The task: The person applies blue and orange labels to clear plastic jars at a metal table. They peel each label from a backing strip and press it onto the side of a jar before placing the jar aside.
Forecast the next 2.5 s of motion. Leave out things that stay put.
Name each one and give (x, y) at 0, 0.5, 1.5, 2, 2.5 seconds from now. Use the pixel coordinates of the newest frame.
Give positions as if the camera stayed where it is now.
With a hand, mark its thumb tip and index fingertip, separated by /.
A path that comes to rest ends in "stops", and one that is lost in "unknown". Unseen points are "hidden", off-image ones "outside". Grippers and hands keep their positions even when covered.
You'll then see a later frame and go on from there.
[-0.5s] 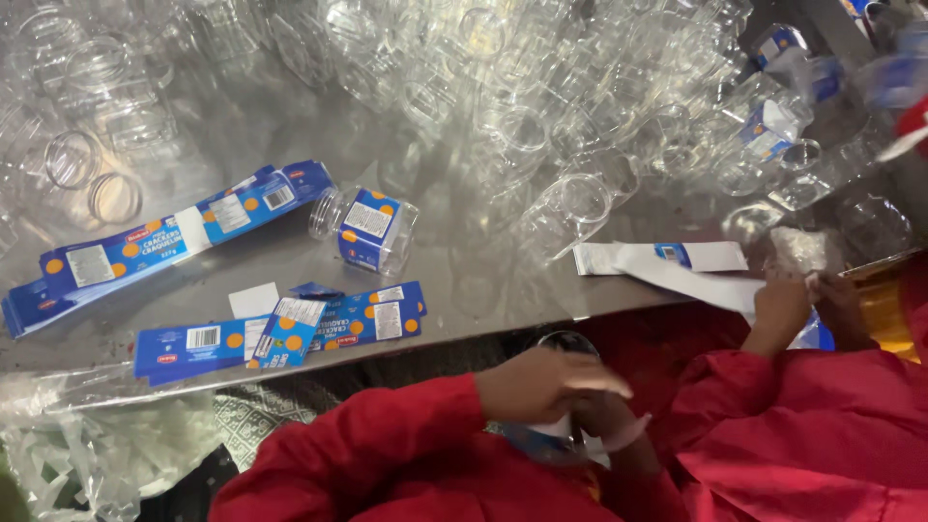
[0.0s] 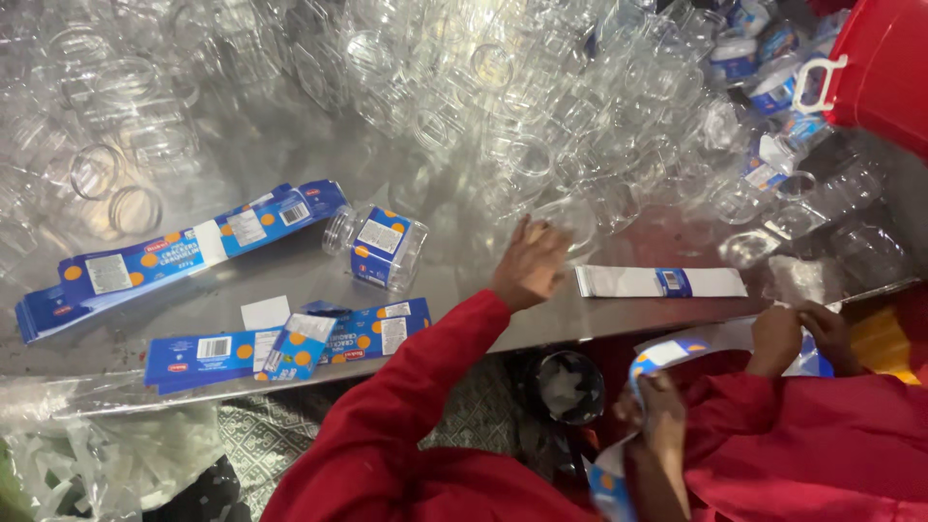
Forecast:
clear plastic jar: (563, 229) (457, 375) (446, 403) (426, 323) (440, 378)
blue and orange label: (632, 406) (591, 386) (457, 414) (456, 354) (454, 381)
left hand: (560, 275)/(571, 235) (460, 330)/(452, 330) (418, 405)/(418, 349) (383, 351)/(380, 337) (422, 386)/(414, 363)
right hand: (638, 375)/(635, 372) (595, 371)/(588, 368) (469, 397)/(465, 377) (481, 381)/(473, 358) (476, 376)/(474, 365)

